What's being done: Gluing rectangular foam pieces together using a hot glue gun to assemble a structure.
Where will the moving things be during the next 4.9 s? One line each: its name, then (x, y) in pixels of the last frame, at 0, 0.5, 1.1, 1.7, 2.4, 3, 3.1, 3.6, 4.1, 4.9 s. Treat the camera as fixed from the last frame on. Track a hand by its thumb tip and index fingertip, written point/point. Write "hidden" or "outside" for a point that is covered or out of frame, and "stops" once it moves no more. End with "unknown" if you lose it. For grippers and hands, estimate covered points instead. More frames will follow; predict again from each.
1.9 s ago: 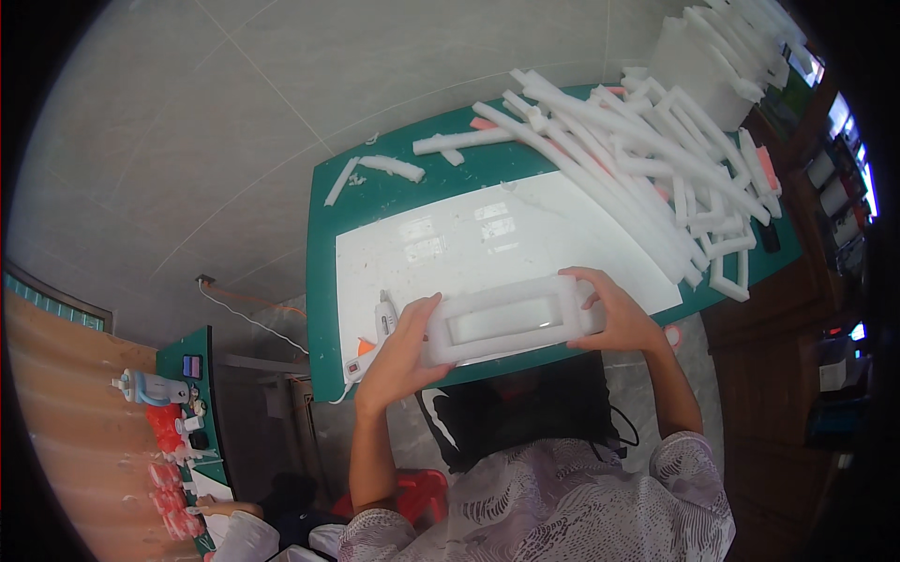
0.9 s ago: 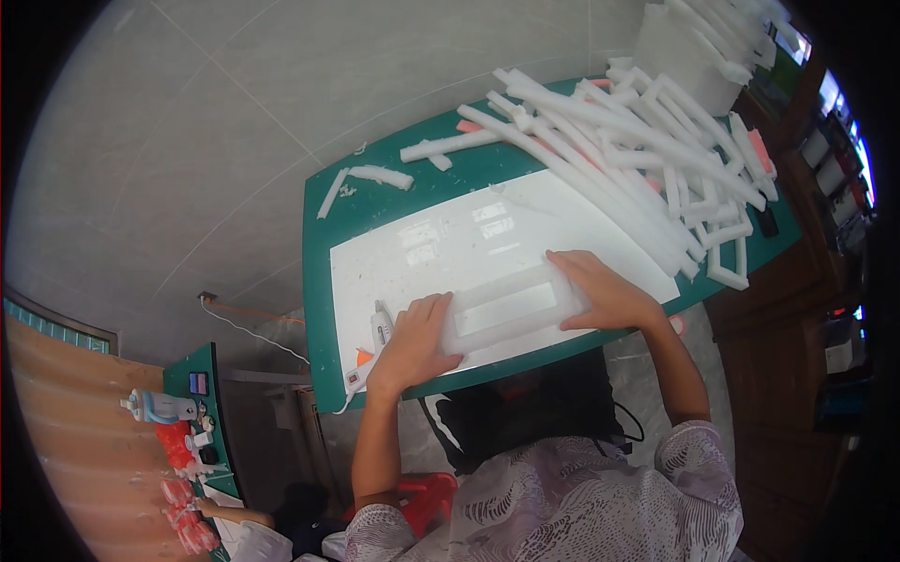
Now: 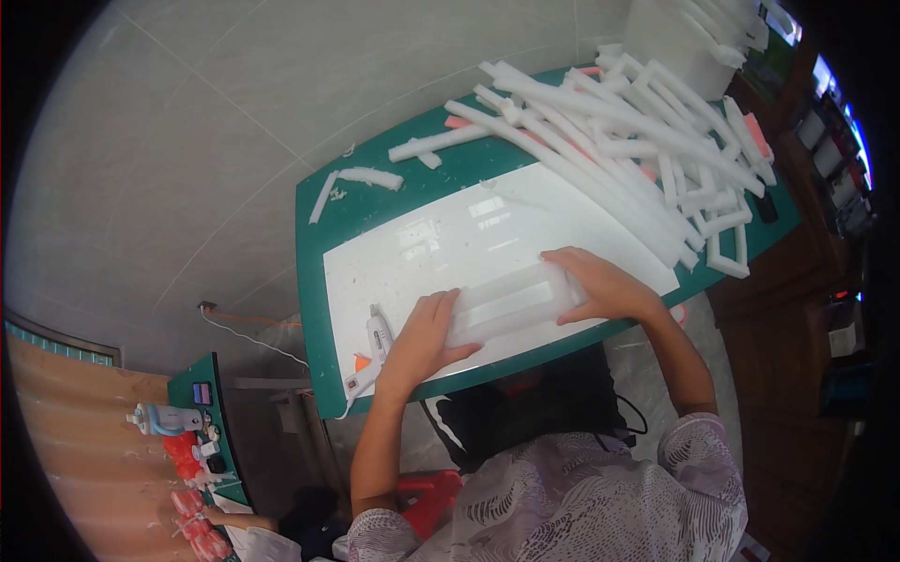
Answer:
left hand: (476, 345)/(455, 291) (476, 347)/(455, 291) (462, 359)/(448, 296) (460, 356)/(449, 299) (458, 356)/(444, 296) (450, 353)/(439, 299) (448, 354)/(439, 300) unknown
right hand: (563, 321)/(547, 256) (563, 322)/(547, 258) (567, 327)/(546, 254) (567, 324)/(547, 247) (567, 328)/(550, 248) (570, 299)/(561, 244) (570, 300)/(559, 249) (567, 306)/(554, 260) (569, 311)/(555, 263) (569, 313)/(556, 263)

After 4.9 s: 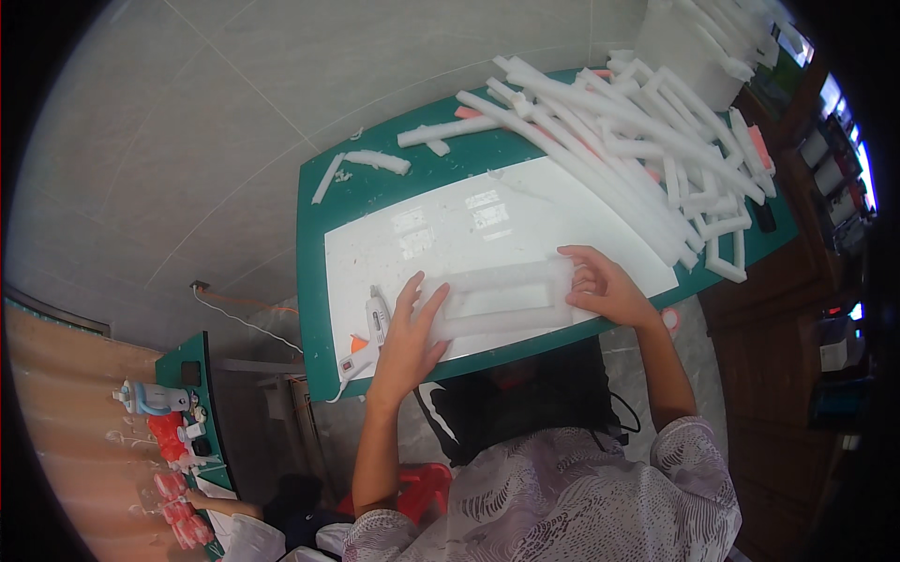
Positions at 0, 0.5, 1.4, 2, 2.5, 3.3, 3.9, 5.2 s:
white rectangular foam frame: (503, 298) (504, 298) (508, 305) (507, 307) (506, 308) (504, 293) (501, 270) (504, 272)
right hand: (571, 304)/(560, 254) (572, 304)/(560, 255) (568, 330)/(556, 253) (565, 327)/(550, 251) (565, 322)/(549, 254) (564, 321)/(558, 253) (549, 309)/(558, 243) (560, 310)/(564, 242)

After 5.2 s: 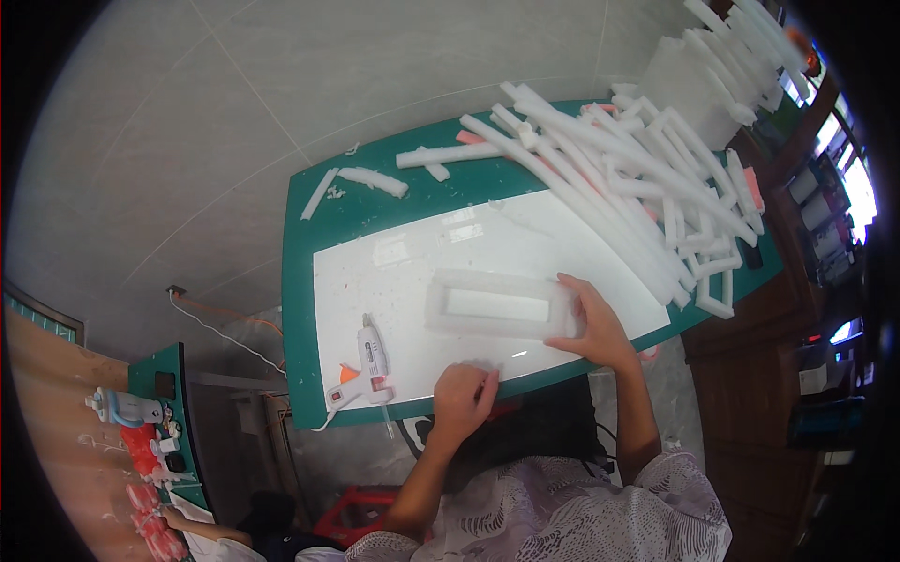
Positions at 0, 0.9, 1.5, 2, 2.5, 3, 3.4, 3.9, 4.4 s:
white rectangular foam frame: (499, 305) (499, 321) (499, 335) stops
left hand: (493, 374)/(483, 382) (446, 361)/(439, 291) (442, 374)/(440, 314) (443, 375)/(440, 319) stops
right hand: (554, 345)/(561, 278) (559, 349)/(557, 286) (559, 361)/(554, 289) (559, 362)/(556, 286) (557, 363)/(555, 290) (557, 360)/(552, 293) stops

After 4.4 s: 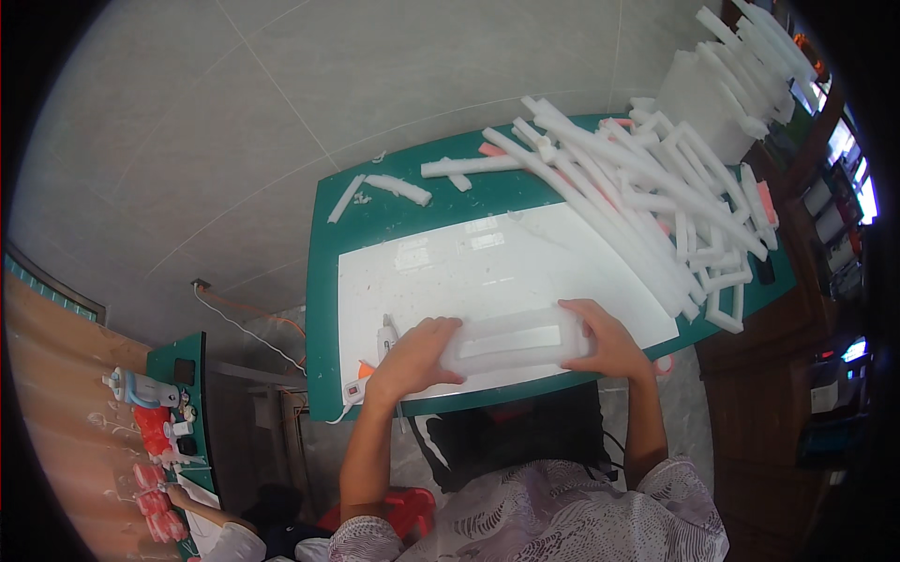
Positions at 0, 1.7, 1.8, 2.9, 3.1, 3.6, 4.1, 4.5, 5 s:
left hand: (460, 378)/(456, 324) (458, 379)/(455, 327) (458, 378)/(455, 327) (459, 379)/(456, 326) (460, 378)/(455, 323) (459, 379)/(457, 323) (461, 383)/(461, 317) (460, 372)/(446, 303) (446, 357)/(428, 318)

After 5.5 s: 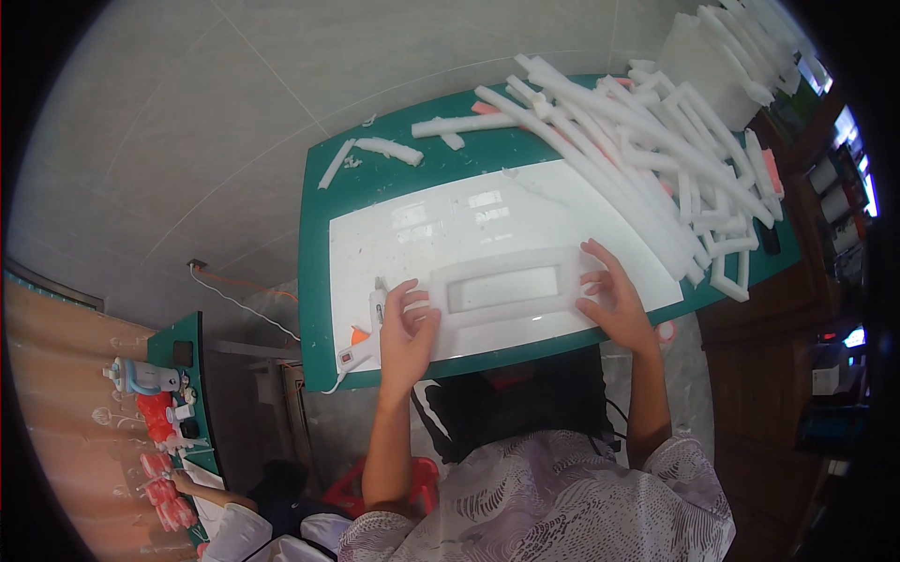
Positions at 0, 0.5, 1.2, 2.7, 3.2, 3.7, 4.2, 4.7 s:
white rectangular foam frame: (505, 287) (505, 289) (506, 289) (509, 318) (507, 323) stops
left hand: (435, 315)/(415, 282) (438, 321)/(415, 288) (441, 326)/(414, 291) (461, 373)/(425, 292) (459, 378)/(428, 308) stops
right hand: (579, 306)/(588, 247) (583, 303)/(595, 241) (579, 303)/(589, 244) (572, 356)/(578, 263) (570, 358)/(574, 273) (571, 357)/(573, 277) stops

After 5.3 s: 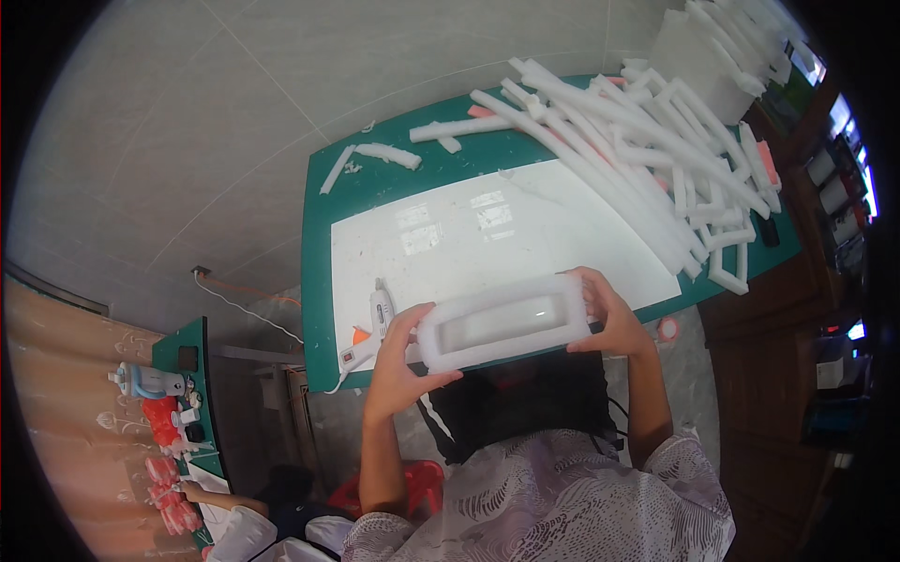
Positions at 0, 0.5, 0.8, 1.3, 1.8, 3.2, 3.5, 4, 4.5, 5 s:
white rectangular foam frame: (503, 322) (505, 321) (506, 318) (506, 319) (508, 318) (474, 303) (473, 306) (480, 310) (492, 313) (542, 320)
left hand: (457, 376)/(428, 309) (458, 377)/(428, 306) (461, 373)/(429, 303) (459, 379)/(431, 305) (460, 374)/(430, 305) (421, 354)/(389, 293) (429, 366)/(388, 294) (438, 371)/(397, 298) (450, 368)/(403, 301) (492, 382)/(455, 302)
right hand: (568, 353)/(568, 273) (568, 353)/(568, 273) (569, 351)/(569, 269) (569, 352)/(569, 271) (569, 350)/(570, 269) (649, 551)/(696, 512) (612, 515)/(667, 476) (626, 550)/(670, 499) (639, 546)/(671, 511) (652, 352)/(669, 308)

